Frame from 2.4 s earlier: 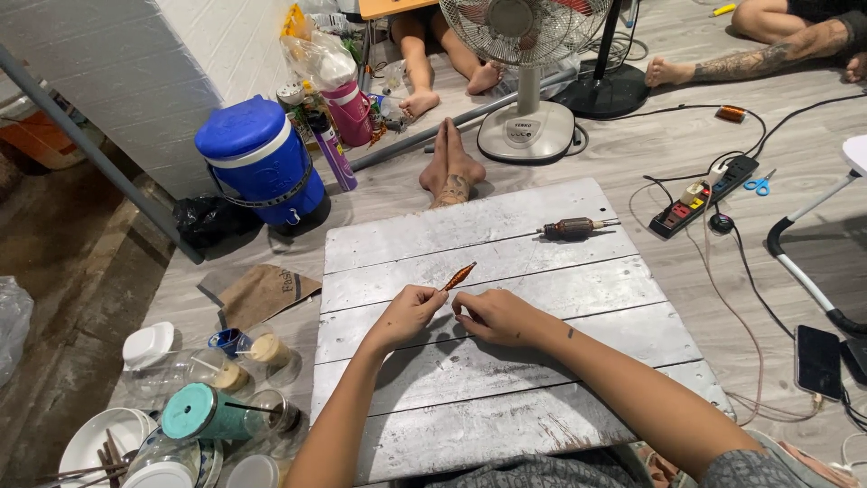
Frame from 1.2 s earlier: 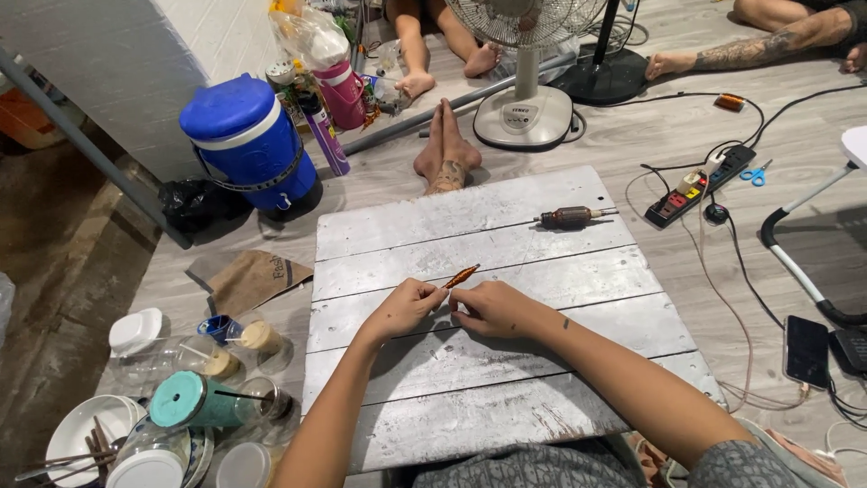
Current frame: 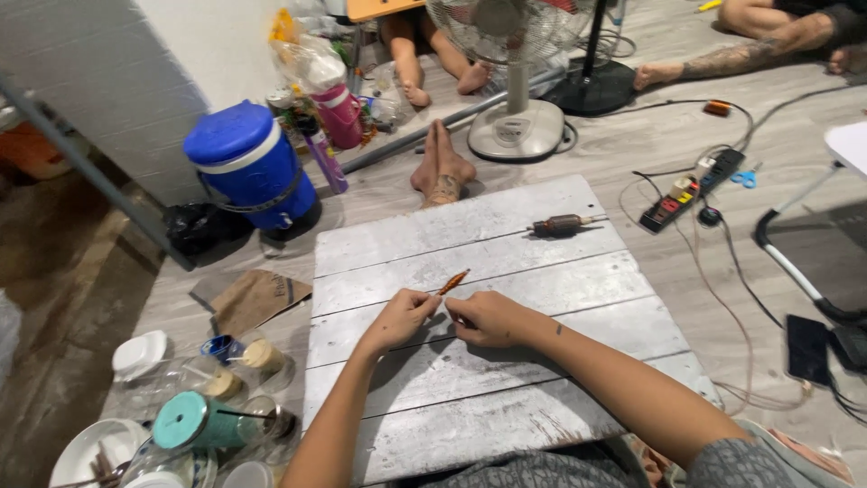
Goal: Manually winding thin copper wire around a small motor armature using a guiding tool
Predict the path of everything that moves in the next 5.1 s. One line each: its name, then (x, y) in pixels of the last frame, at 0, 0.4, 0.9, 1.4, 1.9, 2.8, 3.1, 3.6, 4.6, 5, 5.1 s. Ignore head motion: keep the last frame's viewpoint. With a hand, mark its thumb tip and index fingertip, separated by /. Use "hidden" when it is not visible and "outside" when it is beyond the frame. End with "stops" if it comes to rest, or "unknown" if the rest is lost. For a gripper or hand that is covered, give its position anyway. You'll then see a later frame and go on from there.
thin rod wound with copper wire: (452, 282) (449, 277) (464, 340) (449, 329) (450, 294) (452, 287) (449, 287) (454, 292) (446, 284) (455, 285) (469, 308)
left hand: (442, 297)/(430, 323) (437, 297)/(431, 322) (442, 352)/(437, 374) (446, 339)/(438, 355) (435, 316)/(436, 333) (434, 307)/(428, 332) (431, 308)/(429, 330) (438, 312)/(435, 332) (430, 306)/(434, 324) (442, 303)/(435, 329) (451, 324)/(443, 345)

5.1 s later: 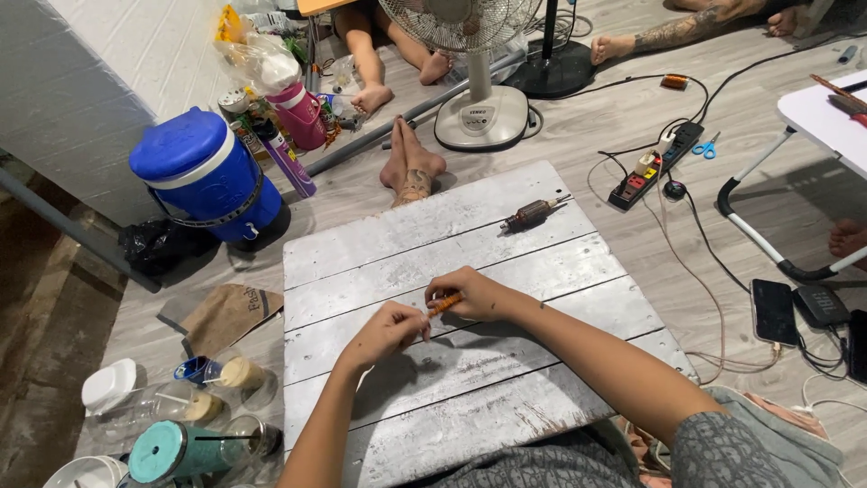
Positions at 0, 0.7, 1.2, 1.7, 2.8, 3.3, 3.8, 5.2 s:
thin rod wound with copper wire: (444, 304) (414, 281) (410, 297) (412, 294) (425, 287) (389, 259) (445, 330) (413, 301)
left hand: (428, 321)/(421, 343) (403, 299)/(397, 327) (398, 310)/(395, 332) (400, 306)/(395, 334) (413, 301)/(408, 326) (386, 275)/(389, 308) (418, 341)/(424, 359) (399, 304)/(409, 316)
right hand: (434, 309)/(430, 304) (449, 321)/(449, 315) (740, 283)/(735, 278) (796, 381)/(790, 381) (710, 220)/(707, 219) (393, 291)/(394, 291) (420, 296)/(424, 294) (406, 306)/(410, 304)

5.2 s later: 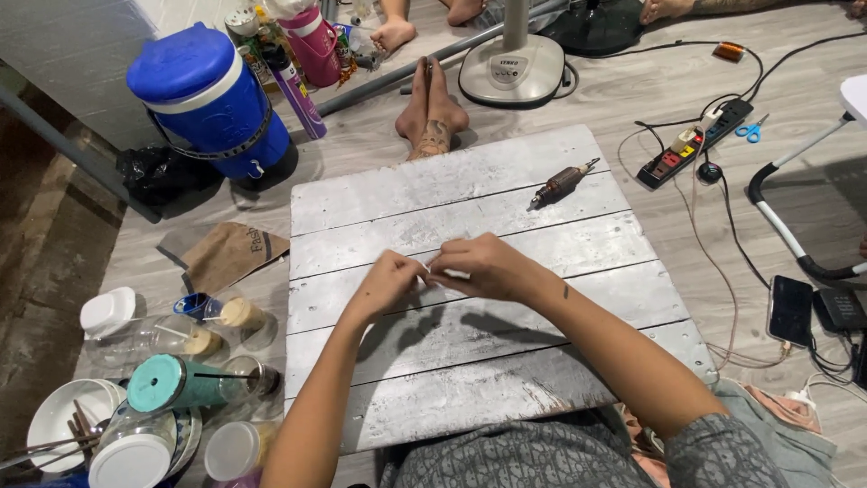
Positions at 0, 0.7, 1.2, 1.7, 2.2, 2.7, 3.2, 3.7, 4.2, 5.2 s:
thin rod wound with copper wire: (436, 271) (441, 264) (445, 259) (422, 227) (448, 259) (475, 294) (423, 230) (448, 268) (441, 232) (473, 302)
left hand: (421, 273)/(430, 285) (426, 281)/(425, 300) (423, 274)/(420, 298) (407, 249)/(410, 263) (436, 296)/(445, 306) (455, 303)/(445, 324) (404, 253)/(406, 273) (432, 276)/(437, 294) (425, 250)/(421, 278) (448, 312)/(443, 330)
right hand: (433, 277)/(437, 276) (435, 273)/(442, 268) (436, 269)/(438, 275) (443, 270)/(443, 276) (445, 271)/(449, 270) (441, 258)/(445, 257) (437, 274)/(442, 271) (445, 259)/(448, 260) (447, 271)/(451, 272) (442, 272)/(449, 272)

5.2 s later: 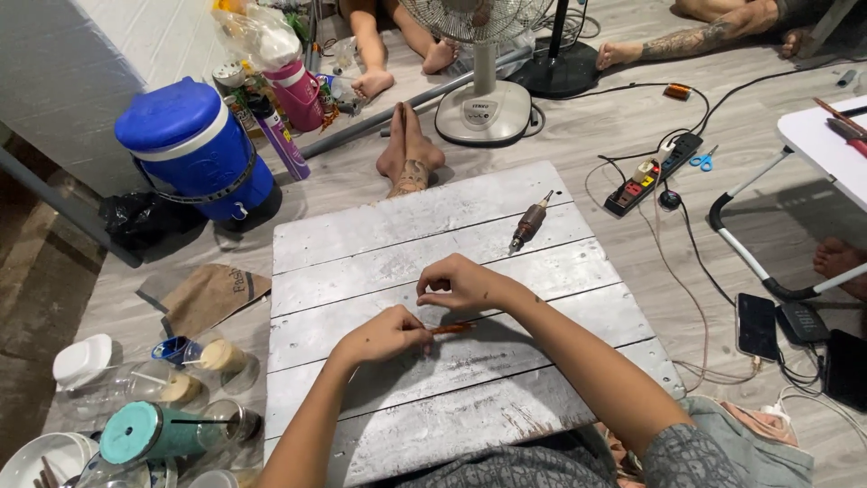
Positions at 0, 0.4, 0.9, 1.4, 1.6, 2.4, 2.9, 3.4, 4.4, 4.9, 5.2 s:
thin rod wound with copper wire: (451, 328) (420, 271) (430, 306) (417, 265) (410, 261) (390, 249) (340, 236) (310, 204) (315, 202) (343, 224) (359, 234)
dark motor armature: (530, 224) (530, 224) (530, 224) (530, 224) (530, 224) (530, 229) (516, 224) (520, 239) (505, 253) (516, 258) (516, 258)
left hand: (427, 339)/(423, 357) (403, 290)/(402, 317) (409, 322)/(414, 337) (405, 284)/(394, 318) (402, 279)/(390, 314) (384, 269)/(377, 306) (337, 253)/(333, 284) (307, 221)/(306, 252) (311, 224)/(316, 265) (338, 246)/(336, 282) (352, 255)/(347, 292)
right hand: (419, 300)/(426, 299) (419, 311)/(428, 315) (424, 303)/(430, 304) (420, 304)/(426, 306) (437, 287)/(434, 282) (524, 243)/(518, 220) (508, 238)/(504, 214) (517, 254)/(509, 243) (501, 265)/(497, 242) (602, 425)/(581, 385) unknown

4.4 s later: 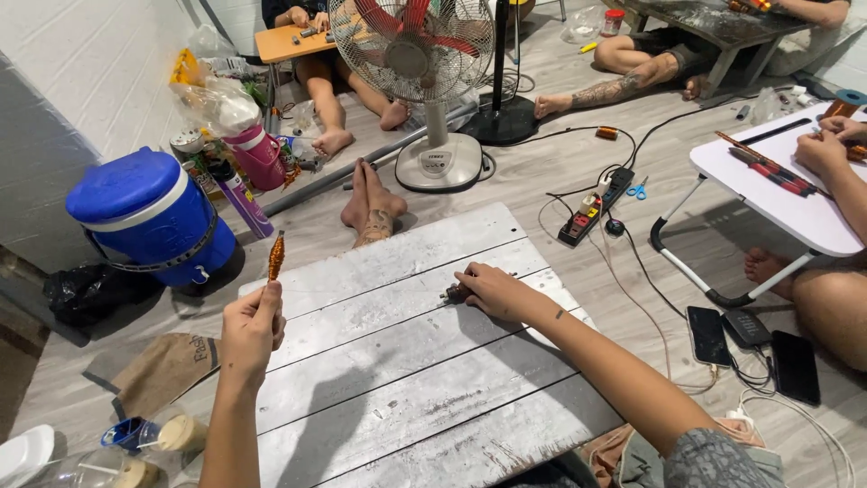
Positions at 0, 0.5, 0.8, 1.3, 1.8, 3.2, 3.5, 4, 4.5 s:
thin rod wound with copper wire: (275, 258) (304, 276) (321, 285) (339, 285) (400, 342) (391, 345) (396, 361) (414, 382) (393, 314)
left hand: (272, 279)/(279, 321) (301, 299)/(300, 337) (316, 307)/(312, 345) (334, 310)/(334, 341) (386, 360)/(375, 384) (372, 358)/(369, 381) (370, 368)/(379, 382) (388, 386)/(388, 407) (380, 336)/(372, 363)
right hand: (464, 302)/(459, 279) (574, 450)/(550, 412) unknown

